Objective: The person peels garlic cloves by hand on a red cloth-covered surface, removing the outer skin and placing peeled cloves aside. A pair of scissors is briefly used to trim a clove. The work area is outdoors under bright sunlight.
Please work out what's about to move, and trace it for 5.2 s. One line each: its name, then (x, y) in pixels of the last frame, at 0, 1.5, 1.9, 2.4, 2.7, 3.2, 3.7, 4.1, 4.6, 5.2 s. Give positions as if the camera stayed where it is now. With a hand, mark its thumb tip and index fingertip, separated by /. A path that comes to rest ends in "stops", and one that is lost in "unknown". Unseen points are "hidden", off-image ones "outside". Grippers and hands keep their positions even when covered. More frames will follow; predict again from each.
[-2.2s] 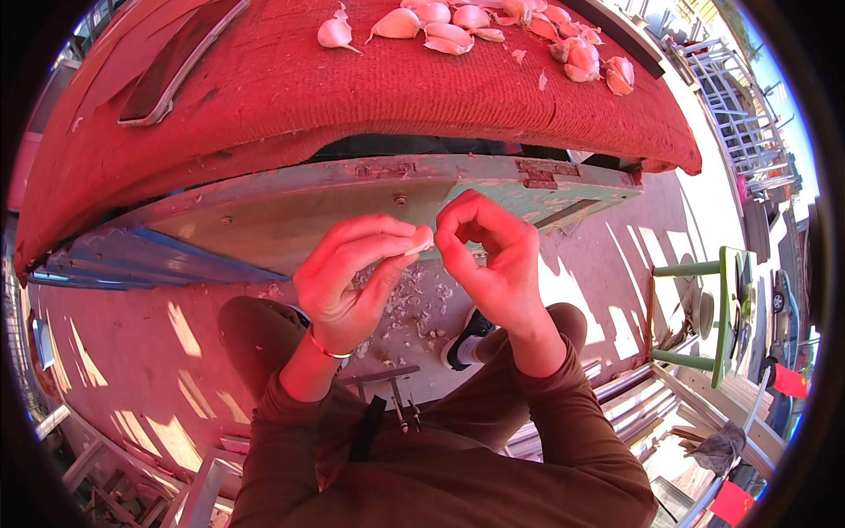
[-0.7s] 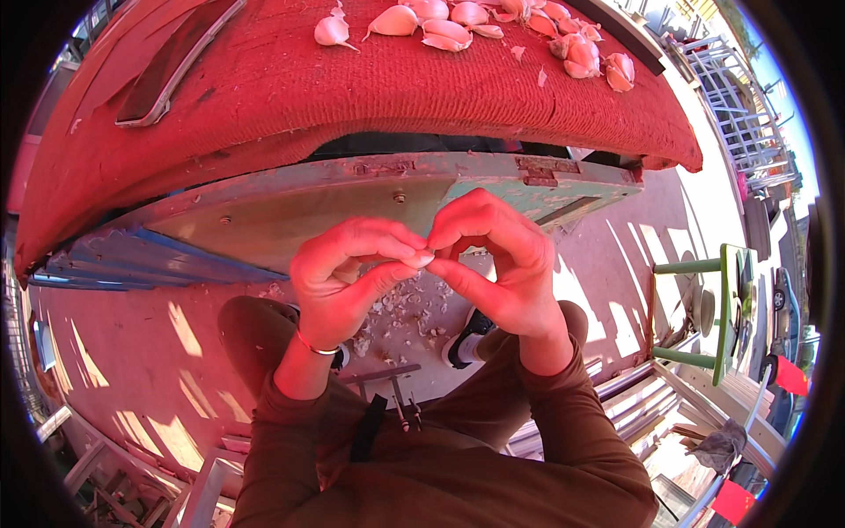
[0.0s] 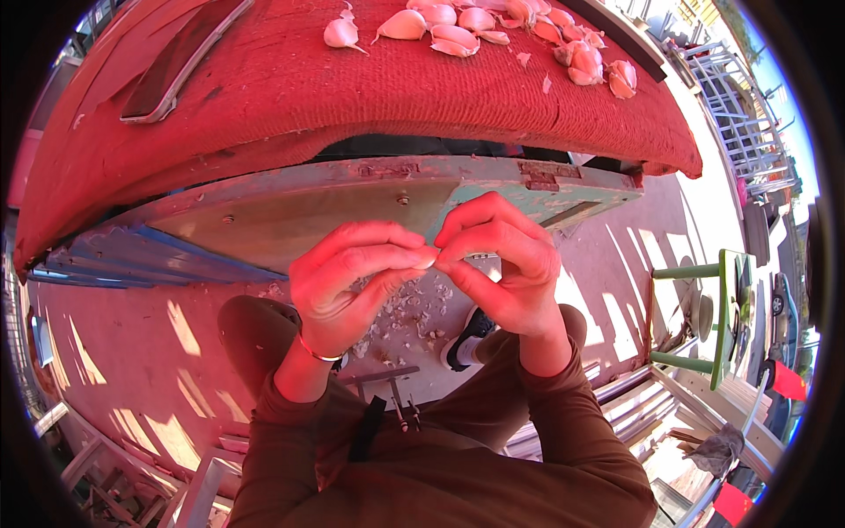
small garlic clove: (426, 256) (418, 241) (418, 242) (419, 239) (414, 236) stops
left hand: (421, 264)/(416, 248) (409, 250)/(403, 233) (411, 249)/(401, 234) (409, 248)/(399, 233) (404, 247)/(395, 231) (399, 240)/(390, 228) (401, 243)/(389, 229) (393, 236)/(382, 220) (398, 241)/(389, 226) unknown
right hand: (443, 266)/(447, 255) (429, 253)/(438, 235) (430, 254)/(437, 234) (428, 256)/(438, 237) (432, 252)/(444, 237) (443, 252)/(445, 241) (441, 248)/(443, 238) (433, 251)/(433, 218) (431, 249)/(423, 228) (431, 245)/(433, 233)

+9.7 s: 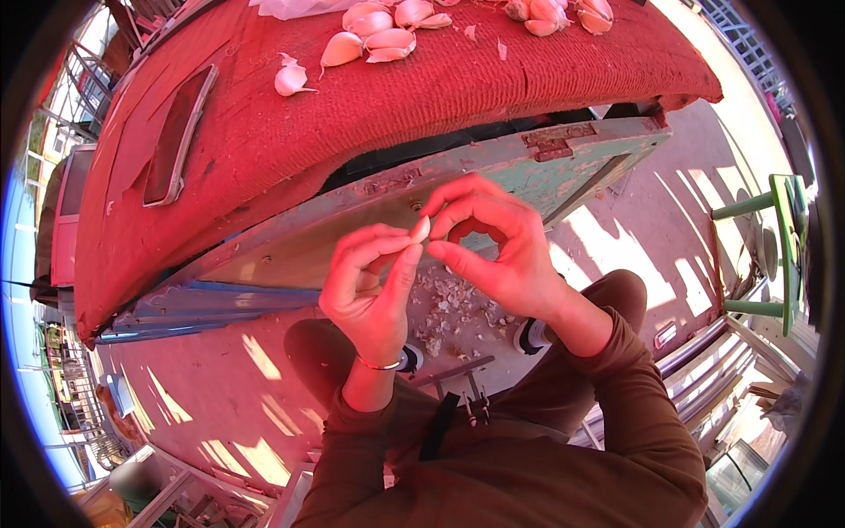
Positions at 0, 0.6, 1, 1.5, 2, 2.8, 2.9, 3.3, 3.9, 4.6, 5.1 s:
small garlic clove: (420, 231) (424, 234) (428, 241) (422, 244) (427, 255) (425, 250) (429, 251) (428, 246) (423, 250) (407, 244) (415, 247)
left hand: (413, 251)/(399, 238) (422, 251)/(407, 247) (418, 253)/(396, 237) (407, 243)/(405, 221) (413, 241)/(421, 227) (418, 246)/(418, 228) (423, 249)/(417, 228) (432, 253)/(422, 234) (417, 251)/(410, 232) (394, 242)/(389, 222) (401, 240)/(404, 223)
right hand: (437, 250)/(436, 238) (450, 235)/(443, 220) (445, 248)/(444, 227) (443, 261)/(432, 235) (446, 269)/(436, 246) (445, 262)/(448, 247) (450, 254)/(452, 242) (447, 250)/(448, 241) (449, 249)/(452, 242) (459, 251)/(459, 244) (450, 257)/(444, 244)

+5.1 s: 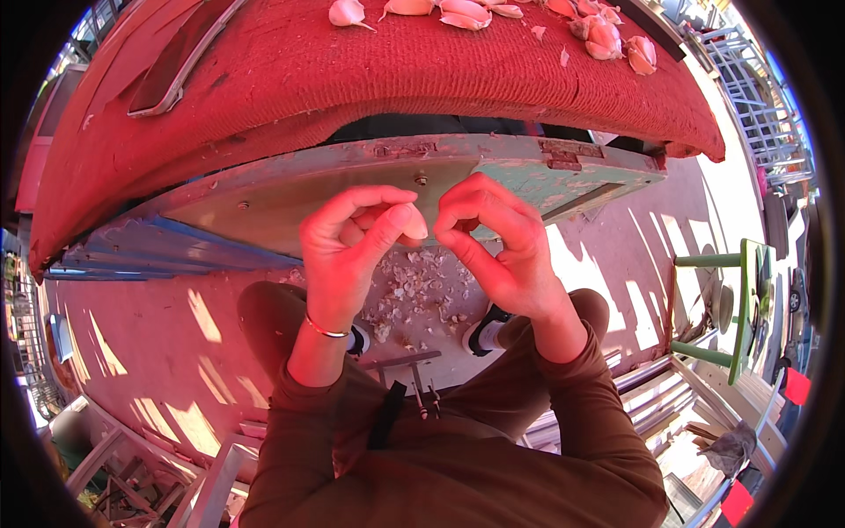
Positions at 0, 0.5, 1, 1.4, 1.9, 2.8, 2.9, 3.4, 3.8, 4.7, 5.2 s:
small garlic clove: (413, 222) (419, 223) (421, 224) (423, 227) (423, 230) (425, 242) (422, 242) (437, 237) (437, 226) (439, 217) (439, 217)
left hand: (400, 212)/(406, 195) (411, 219)/(410, 197) (417, 223)/(410, 205) (426, 229)/(419, 209) (416, 225)/(410, 200) (414, 222)/(430, 218) (416, 224)/(431, 220) (424, 228)/(426, 217) (429, 239)/(423, 207) (430, 227)/(432, 202) (433, 228)/(434, 201)
right hand: (445, 240)/(445, 225) (442, 243)/(445, 225) (446, 241)/(450, 231) (452, 243)/(452, 235) (456, 232)/(463, 221) (445, 251)/(435, 235) (445, 251)/(436, 235) (446, 247)/(440, 228) (454, 237)/(454, 223) (451, 227)/(454, 214) (452, 226)/(456, 210)

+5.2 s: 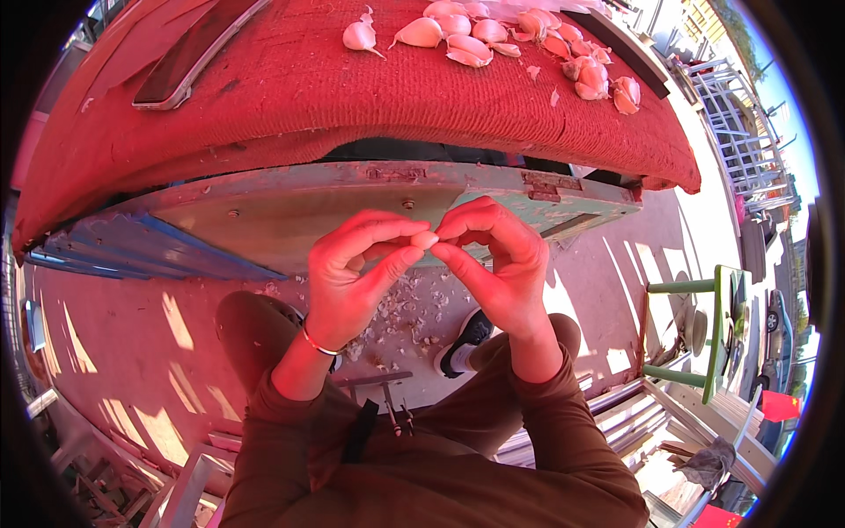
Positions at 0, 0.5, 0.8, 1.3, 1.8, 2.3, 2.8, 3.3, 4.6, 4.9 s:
left hand: (417, 250)/(420, 225) (416, 250)/(420, 223) (414, 252)/(419, 224) (414, 246)/(413, 223) (413, 246)/(414, 224) (411, 246)/(415, 224) (411, 239)/(408, 220) (410, 243)/(407, 225) (398, 253)/(393, 234) (406, 268)/(401, 251)
right hand: (436, 249)/(441, 234) (437, 250)/(444, 236) (437, 251)/(443, 238) (435, 250)/(440, 232) (438, 248)/(437, 231) (439, 243)/(440, 233) (439, 248)/(440, 230) (431, 254)/(431, 238) (430, 257)/(438, 247) (436, 268)/(445, 260)

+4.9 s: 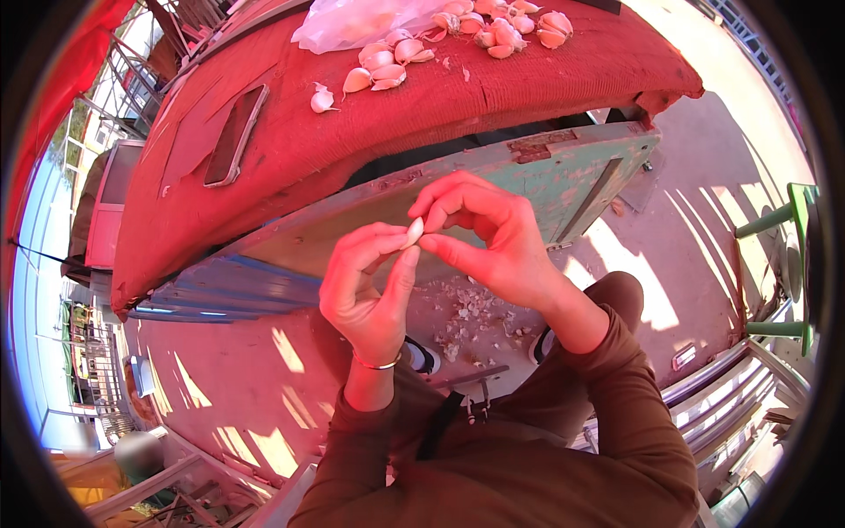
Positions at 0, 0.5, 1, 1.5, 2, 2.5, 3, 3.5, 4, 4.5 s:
small garlic clove: (413, 232) (427, 229) (438, 217) (430, 181) (435, 195) (436, 193) (436, 186) (439, 186) (422, 178) (434, 186)
left hand: (413, 249)/(397, 235) (417, 245)/(404, 234) (424, 233)/(414, 221) (414, 188)/(407, 178) (417, 192)/(415, 181) (423, 194)/(420, 183) (430, 199)/(417, 187) (431, 199)/(419, 188) (409, 187)/(396, 177) (429, 198)/(416, 180)
right hand: (428, 242)/(430, 234) (455, 234)/(458, 238) (460, 221)/(466, 226) (479, 201)/(474, 194) (451, 210)/(446, 187) (452, 211)/(457, 197) (451, 203)/(452, 197) (460, 194)/(463, 200) (467, 198)/(463, 194) (451, 195)/(454, 177)

